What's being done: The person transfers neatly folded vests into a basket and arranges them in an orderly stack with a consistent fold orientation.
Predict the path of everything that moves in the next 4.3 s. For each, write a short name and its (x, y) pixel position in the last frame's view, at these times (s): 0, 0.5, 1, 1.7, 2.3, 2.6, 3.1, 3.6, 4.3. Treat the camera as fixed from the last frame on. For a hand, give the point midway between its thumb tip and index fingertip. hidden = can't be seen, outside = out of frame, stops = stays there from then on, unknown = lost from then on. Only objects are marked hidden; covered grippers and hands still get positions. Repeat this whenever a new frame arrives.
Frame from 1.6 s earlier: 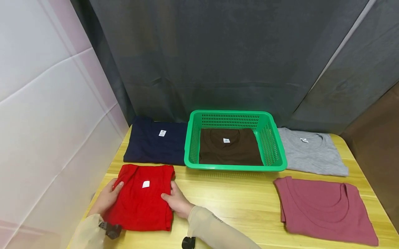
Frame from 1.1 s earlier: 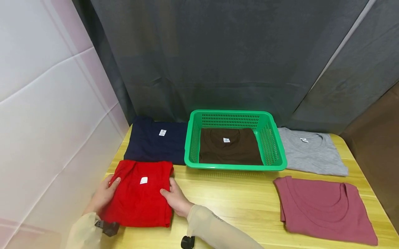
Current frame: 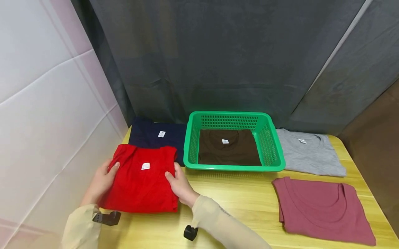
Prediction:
red folded vest: (142, 179) (152, 168) (165, 159) (185, 153) (200, 147) (207, 145) (215, 144) (221, 142) hidden
left hand: (112, 161) (122, 150) (135, 141) (156, 135) (170, 131) (177, 129) (186, 127) (191, 125) unknown
right hand: (158, 167) (169, 157) (181, 150) (199, 142) (212, 137) (219, 136) (226, 134) (231, 131) unknown

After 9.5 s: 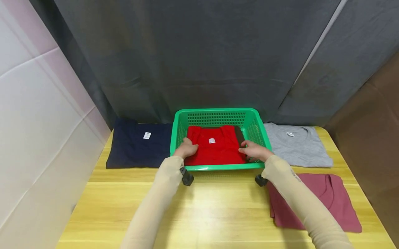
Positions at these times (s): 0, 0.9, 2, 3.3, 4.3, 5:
dusty pink folded vest: (317, 197) (317, 197) (317, 197) (318, 202) (313, 203) (312, 205)
right hand: (231, 148) (267, 160) (336, 197) unknown

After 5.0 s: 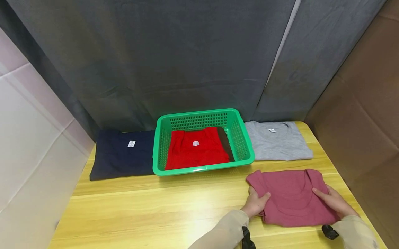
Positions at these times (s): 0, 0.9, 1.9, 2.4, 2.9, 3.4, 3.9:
dusty pink folded vest: (291, 198) (290, 198) (299, 194) (295, 187) (286, 181) (273, 173) (260, 165)
left hand: (251, 188) (249, 187) (254, 182) (250, 176) (242, 171) (230, 165) (217, 160)
right hand: (304, 185) (307, 186) (316, 183) (313, 176) (305, 168) (293, 162) (280, 153)

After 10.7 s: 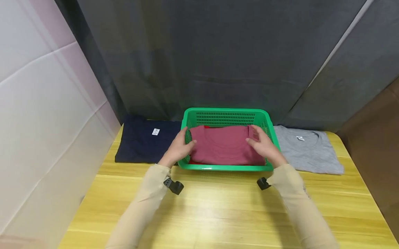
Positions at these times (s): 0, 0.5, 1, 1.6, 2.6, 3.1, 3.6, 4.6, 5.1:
navy folded vest: (150, 141) (150, 141) (150, 141) (150, 141) (150, 142) (151, 142) (150, 148) (149, 153) (148, 154)

